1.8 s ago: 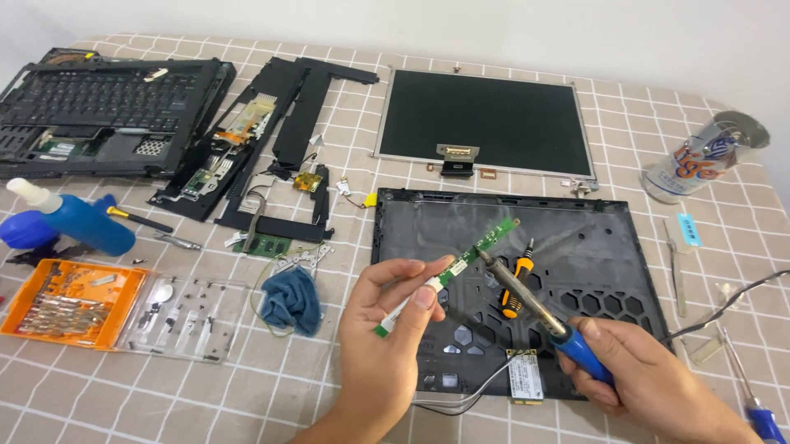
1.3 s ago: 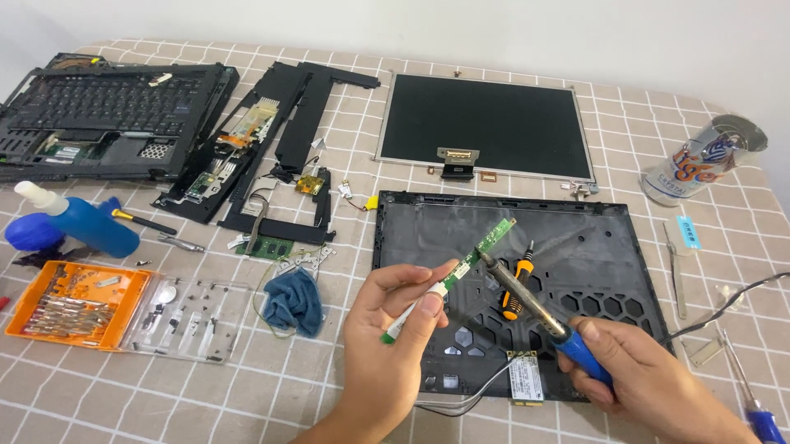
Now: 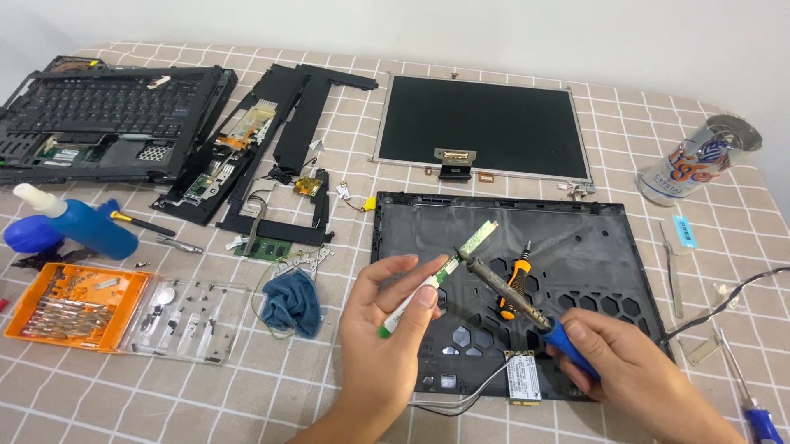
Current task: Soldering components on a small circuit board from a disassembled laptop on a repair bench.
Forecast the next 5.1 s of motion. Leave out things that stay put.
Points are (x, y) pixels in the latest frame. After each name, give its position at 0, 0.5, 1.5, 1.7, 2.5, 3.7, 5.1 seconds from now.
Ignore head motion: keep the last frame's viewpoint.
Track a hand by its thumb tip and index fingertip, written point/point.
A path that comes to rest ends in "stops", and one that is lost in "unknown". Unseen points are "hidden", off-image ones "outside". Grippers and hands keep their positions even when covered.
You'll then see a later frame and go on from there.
narrow green circuit board: (441, 275) (442, 279) (443, 279) (444, 279) (441, 280) (441, 279) (453, 285)
left hand: (429, 292)/(417, 269) (441, 302)/(424, 275) (441, 304)/(427, 281) (442, 305)/(427, 282) (441, 304)/(427, 281) (440, 303)/(426, 281) (445, 304)/(430, 270)

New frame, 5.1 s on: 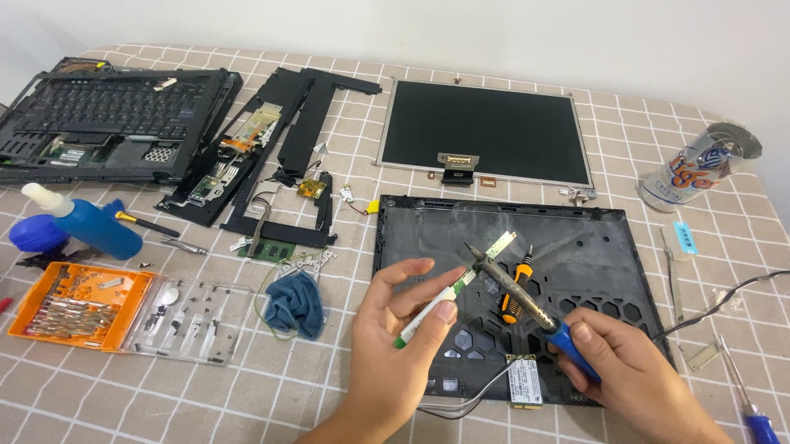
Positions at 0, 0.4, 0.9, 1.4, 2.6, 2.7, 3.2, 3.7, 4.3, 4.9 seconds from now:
narrow green circuit board: (457, 287) (459, 289) (453, 287) (452, 295) (453, 296) (453, 295) (448, 285) (447, 280) (435, 274) (436, 275)
blue-handled soldering iron: (557, 333) (553, 331) (554, 331) (552, 331) (551, 332) (549, 332) (565, 324) (569, 322) (563, 320) (563, 320)
left hand: (449, 305)/(434, 272) (455, 313)/(436, 274) (446, 307)/(432, 272) (453, 316)/(437, 286) (453, 313)/(445, 283) (454, 313)/(444, 283) (443, 304)/(428, 266) (432, 293)/(421, 265) (424, 289)/(412, 266) (429, 295)/(413, 269)
right hand: (571, 323)/(567, 363) (567, 325)/(562, 361) (569, 322)/(563, 358) (568, 324)/(559, 359) (564, 324)/(559, 363) (564, 324)/(558, 362) (584, 315)/(559, 349) (591, 310)/(562, 349) (573, 331)/(569, 329) (575, 327)/(570, 338)

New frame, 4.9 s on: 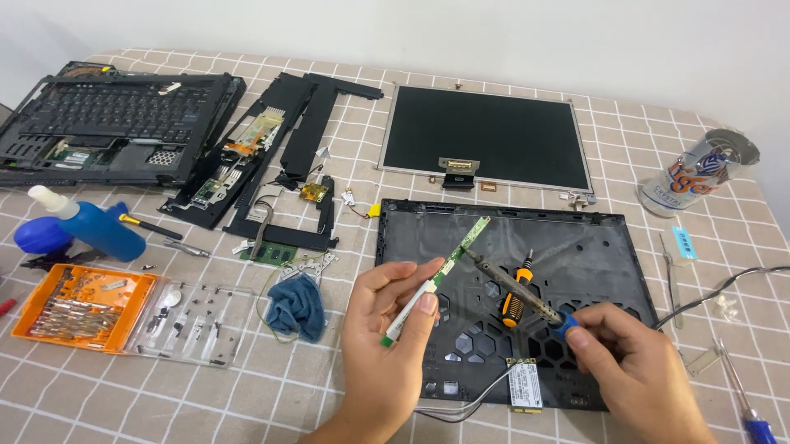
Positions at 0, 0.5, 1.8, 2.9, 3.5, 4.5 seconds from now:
narrow green circuit board: (437, 279) (436, 280) (527, 373) (502, 369) (508, 359) (514, 359)
blue-handled soldering iron: (563, 324) (562, 326) (636, 303) (606, 320) (595, 313) (605, 307)
left hand: (430, 299)/(415, 273) (432, 302)/(413, 271) (534, 421)/(547, 366) (500, 371)/(505, 325) stops
right hand: (575, 331)/(570, 343) (565, 342)/(576, 340) (588, 332)/(576, 324) (559, 350)/(553, 340) (555, 354)/(546, 319) (558, 344)/(555, 318)

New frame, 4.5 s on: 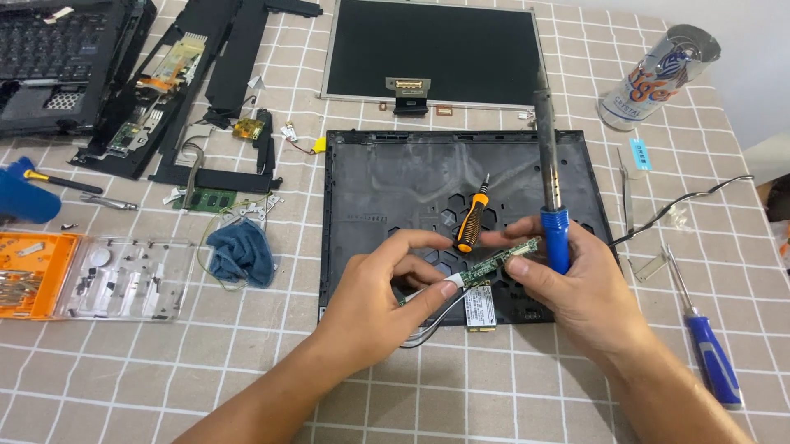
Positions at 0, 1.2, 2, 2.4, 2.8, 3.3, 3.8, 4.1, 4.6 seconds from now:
narrow green circuit board: (464, 277) (390, 198) (396, 197) (397, 197) (397, 195) (398, 196) stops
blue-handled soldering iron: (554, 217) (590, 203) (527, 231) (532, 228) (531, 228) (533, 227) stops
left hand: (450, 286)/(449, 246) (377, 218)/(393, 199) (375, 218)/(394, 199) (377, 219)/(393, 200) (378, 218)/(394, 200) stops
right hand: (508, 259)/(507, 234) (597, 208)/(569, 213) (530, 250)/(543, 224) (538, 243)/(547, 222) (538, 243)/(546, 222) (539, 242)/(546, 223) (546, 238)/(550, 221) (548, 234)/(550, 221) (540, 241)/(549, 222)

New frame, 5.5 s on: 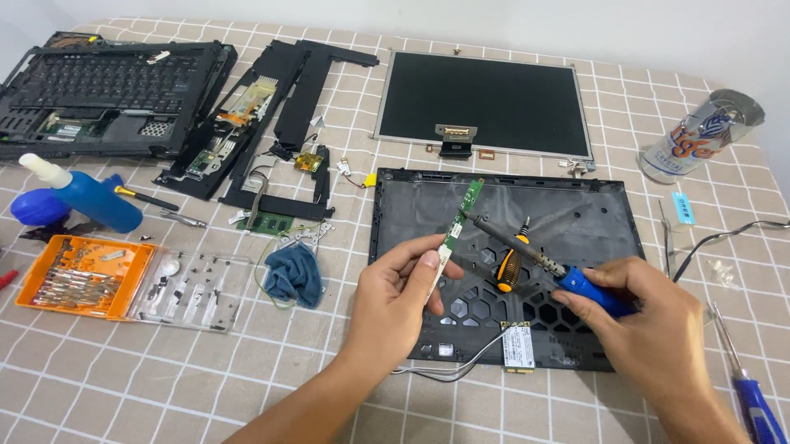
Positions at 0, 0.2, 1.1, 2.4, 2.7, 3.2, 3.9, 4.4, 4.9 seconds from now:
narrow green circuit board: (451, 239) (451, 240) (456, 240) (461, 243) (446, 236) (449, 251) (440, 251) (444, 267) (461, 261)
blue-handled soldering iron: (568, 277) (568, 277) (567, 275) (566, 269) (596, 253) (592, 240) (620, 241) (630, 233) (787, 221)
left hand: (433, 256)/(449, 240) (432, 255)/(448, 241) (437, 260)/(452, 242) (443, 263)/(456, 249) (433, 255)/(443, 241) (429, 264)/(447, 255) (430, 257)/(443, 251) (445, 262)/(444, 286) (456, 266)/(463, 272)
right hand: (561, 299)/(590, 282) (563, 299)/(594, 283) (564, 298)/(587, 281) (566, 290)/(586, 275) (599, 265)/(601, 251) (601, 247)/(600, 245) (637, 248)/(619, 255) (639, 246)/(630, 254) outside/(788, 231)

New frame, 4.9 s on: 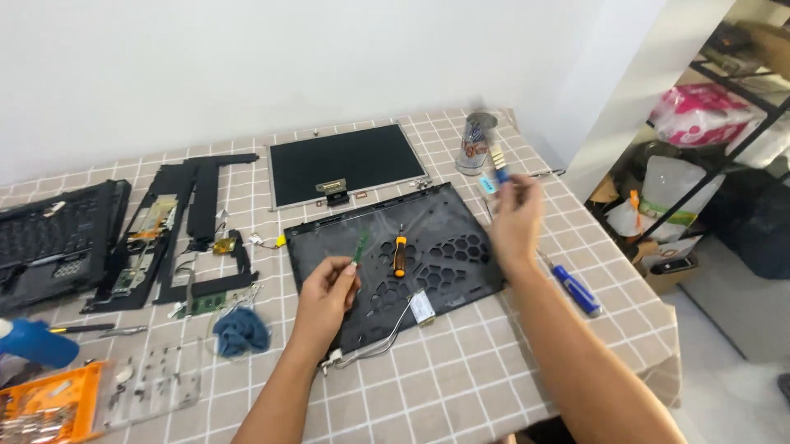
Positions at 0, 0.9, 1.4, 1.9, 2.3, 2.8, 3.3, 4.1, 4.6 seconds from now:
narrow green circuit board: (354, 263) (357, 262) (358, 263) (354, 259) (355, 257) (353, 263) (359, 267) (383, 295) (430, 333)
blue-handled soldering iron: (501, 173) (530, 94) (510, 106) (498, 114) (498, 117) (497, 120) (497, 120) (497, 120) hidden
orange and black screwdriver: (400, 253) (400, 253) (400, 253) (400, 253) (400, 253) (400, 251) (510, 297) (506, 307) (486, 320)
left hand: (352, 267)/(359, 270) (355, 266)/(365, 269) (356, 266)/(366, 267) (357, 269)/(365, 262) (355, 270)/(361, 258) (356, 272)/(353, 260) (353, 271)/(362, 265) (382, 300)/(382, 287) (434, 344)/(437, 332)
right hand: (511, 183)/(509, 177) (546, 85)/(564, 96) (543, 97)/(531, 103) (523, 103)/(513, 110) (470, 124)/(472, 110) (405, 255)/(397, 238) (491, 298)/(512, 294) (493, 327)/(514, 327) (449, 350)/(452, 325)

